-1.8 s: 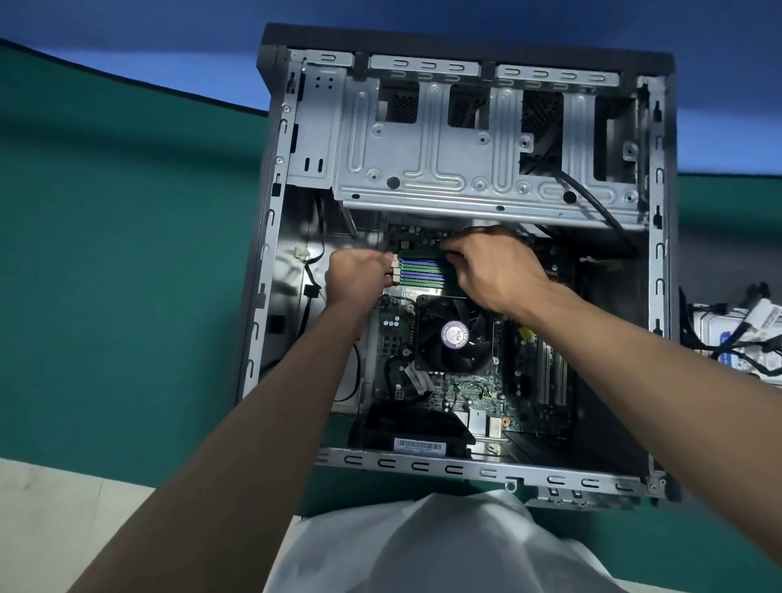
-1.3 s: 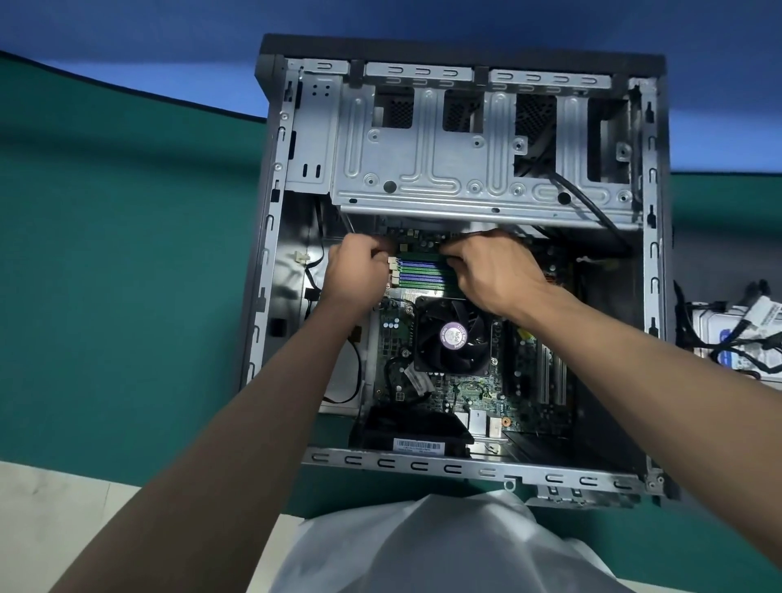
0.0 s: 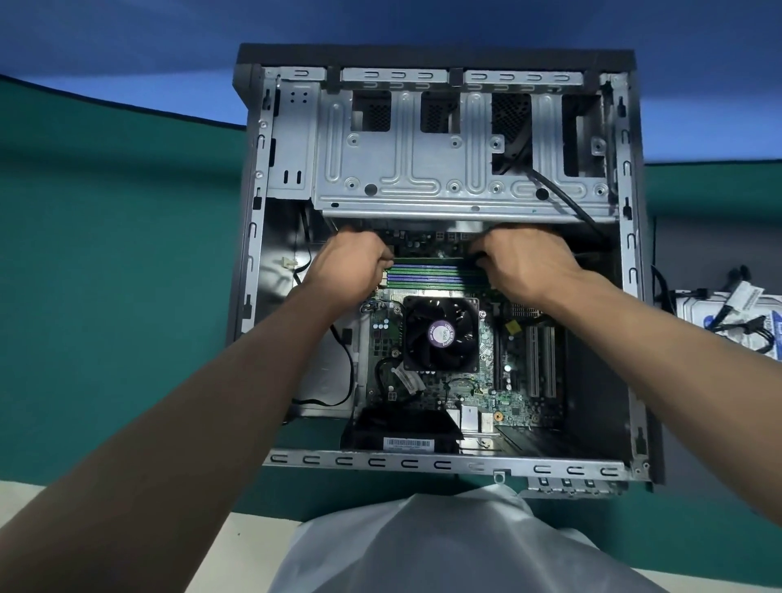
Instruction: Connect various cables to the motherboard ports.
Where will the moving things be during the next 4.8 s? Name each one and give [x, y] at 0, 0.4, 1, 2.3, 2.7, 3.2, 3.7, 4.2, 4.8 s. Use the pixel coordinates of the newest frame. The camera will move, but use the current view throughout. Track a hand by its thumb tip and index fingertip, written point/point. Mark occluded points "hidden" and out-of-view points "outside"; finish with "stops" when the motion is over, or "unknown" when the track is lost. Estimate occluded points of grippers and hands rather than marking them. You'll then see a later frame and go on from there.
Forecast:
yellow-handled screwdriver: hidden hidden hidden hidden [650, 382] [650, 382] [650, 382] [636, 362] hidden
left hand: [386, 255]/[388, 252] [383, 255]/[387, 253] [373, 258]/[379, 266] [386, 252]/[380, 263] [380, 258]/[374, 263] [392, 266]/[381, 262] [691, 315]/[668, 236] [672, 340]/[677, 261] [689, 328]/[675, 254]
right hand: [494, 257]/[477, 255] [493, 260]/[480, 257] [497, 264]/[490, 273] [490, 255]/[502, 263] [497, 275]/[496, 267] [511, 273]/[495, 266] [708, 283]/[692, 287] [612, 380]/[601, 378] [663, 313]/[644, 312]

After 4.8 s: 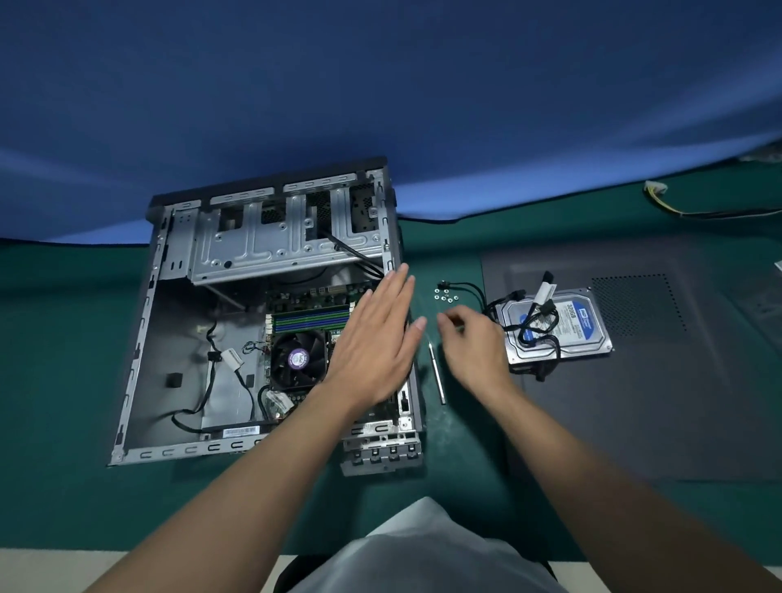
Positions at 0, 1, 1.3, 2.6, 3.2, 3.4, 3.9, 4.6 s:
black cable with orange connector: [354, 253] [343, 243] [320, 268] [320, 281] [357, 332] [364, 337] [369, 345] [369, 328]
left hand: [420, 314]/[408, 268] [311, 232]/[306, 224] [318, 294]/[308, 282] [316, 261]/[303, 223] [364, 365]/[368, 375] [396, 376]/[370, 398] [397, 394]/[379, 402] [390, 357]/[382, 364]
right hand: [442, 313]/[440, 317] [368, 279]/[385, 248] [318, 302]/[320, 286] [307, 257]/[299, 231] [426, 284]/[415, 309] [408, 266]/[400, 300] [392, 262]/[416, 284] [389, 262]/[417, 279]

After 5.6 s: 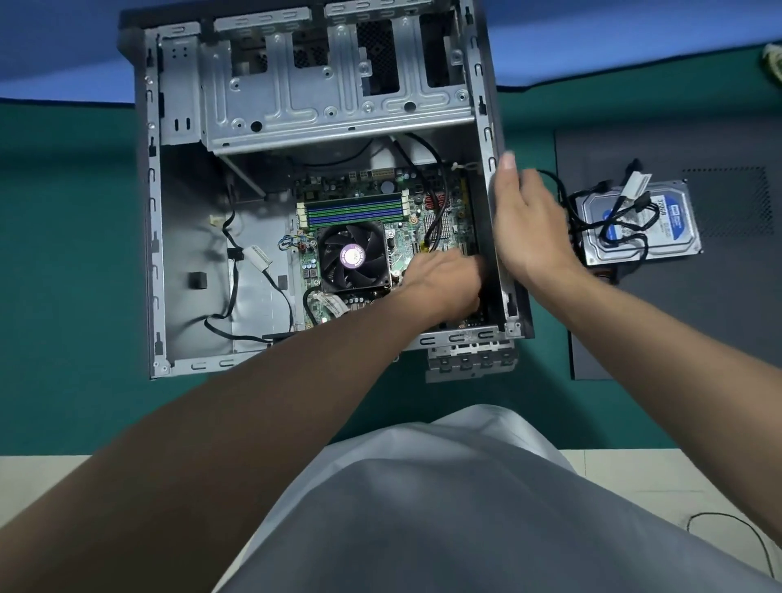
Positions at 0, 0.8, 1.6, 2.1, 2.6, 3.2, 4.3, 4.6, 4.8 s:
left hand: [467, 283]/[459, 284] [465, 294]/[467, 296] [459, 291]/[466, 296] [460, 295]/[465, 300] [463, 289]/[475, 295] [460, 295]/[469, 299] [460, 289]/[469, 290] stops
right hand: [509, 153]/[497, 184] [503, 169]/[501, 215] [505, 170]/[504, 214] [502, 172]/[503, 215] [503, 170]/[503, 214] [502, 168]/[502, 214] [501, 166]/[498, 209] [500, 165]/[499, 203] [499, 166]/[498, 202]

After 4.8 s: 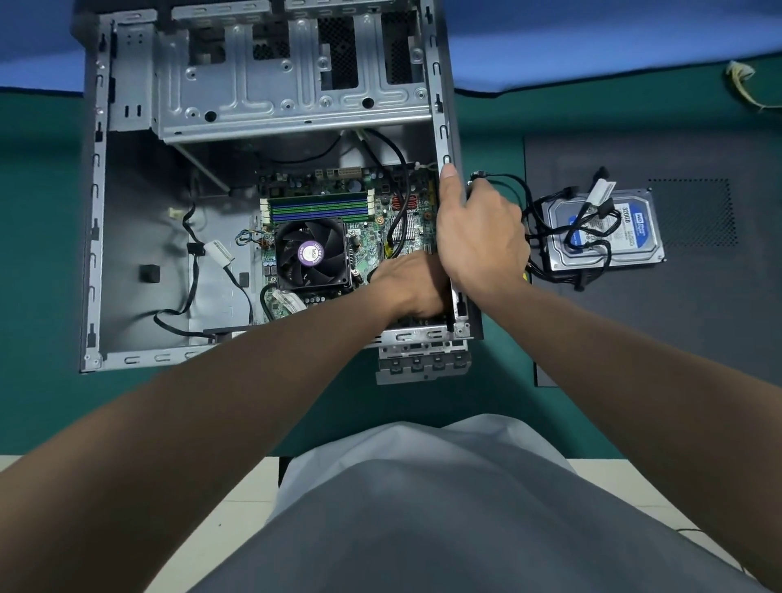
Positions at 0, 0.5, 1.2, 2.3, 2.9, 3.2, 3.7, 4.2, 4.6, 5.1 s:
left hand: [418, 287]/[424, 292] [419, 291]/[422, 295] [421, 289]/[422, 295] [439, 296]/[426, 290] [422, 295]/[417, 298] [424, 294]/[417, 297] [423, 294]/[422, 291] [426, 297]/[431, 294] [430, 292]/[429, 289] [396, 240]/[372, 231]
right hand: [454, 163]/[458, 202] [452, 159]/[457, 201] [450, 156]/[457, 197] [448, 152]/[463, 200] [447, 151]/[466, 194] [445, 150]/[464, 197] [446, 150]/[463, 198] [448, 151]/[462, 194] [449, 151]/[470, 188] [448, 151]/[470, 192]

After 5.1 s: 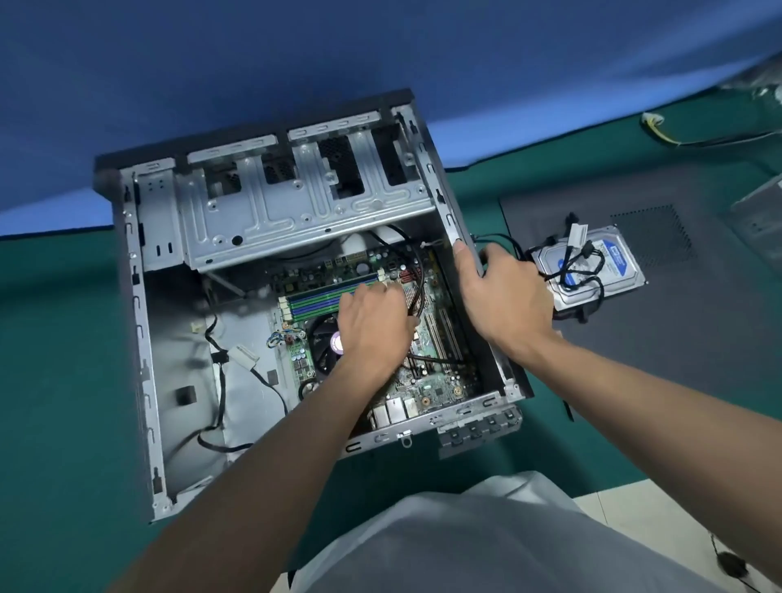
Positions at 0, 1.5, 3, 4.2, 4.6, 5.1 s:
black cable with orange connector: [417, 306] [406, 328] [401, 336] [403, 343] [427, 357] [453, 360]
left hand: [417, 314]/[393, 310] [428, 259]/[432, 259] [417, 269]/[423, 260] [424, 265]/[429, 269] [423, 266]/[427, 270] [423, 272]/[438, 273]
right hand: [462, 238]/[479, 263] [459, 240]/[481, 283] [461, 240]/[476, 277] stops

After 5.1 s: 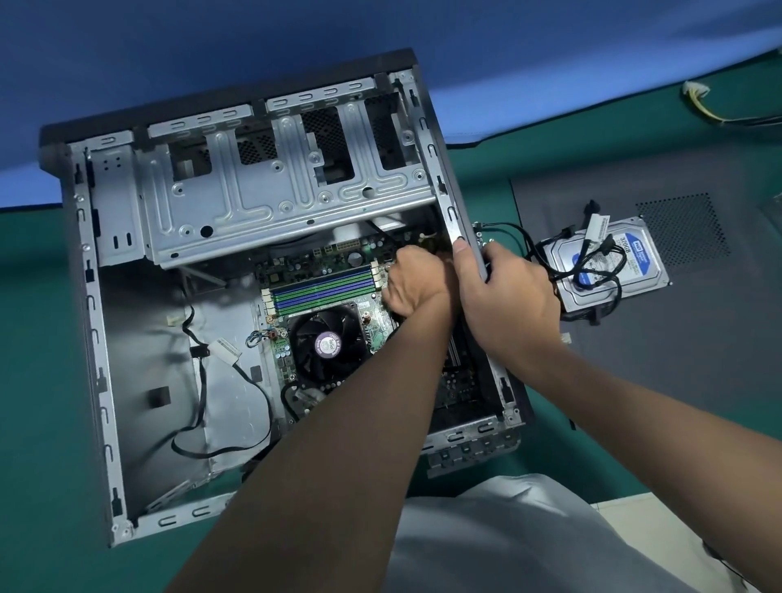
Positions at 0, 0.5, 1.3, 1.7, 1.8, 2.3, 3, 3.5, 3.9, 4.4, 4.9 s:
black cable with orange connector: [448, 368] [450, 367] [398, 351] stops
thin black cable with white tag: [244, 375] [244, 375] [244, 375] [244, 375] [244, 375] [239, 373] [232, 326] [275, 222] [286, 226] [337, 226] [386, 218]
left hand: [421, 264]/[437, 266] [413, 261]/[423, 254] [388, 288]/[385, 272] [211, 354]/[189, 306] [157, 361]/[108, 307] [139, 371]/[125, 327] [209, 342]/[189, 324] [264, 224]/[287, 254] [262, 230]/[277, 233] [294, 234]/[279, 265] [390, 175]/[377, 134]
right hand: [462, 240]/[478, 279] [461, 241]/[481, 282] [462, 235]/[482, 264] [369, 322]/[333, 266] [295, 358]/[267, 330] [238, 461]/[243, 449] [204, 290]/[207, 316] [331, 201]/[323, 193] [375, 217]/[337, 245] [393, 195]/[409, 166] [403, 172]/[407, 143]

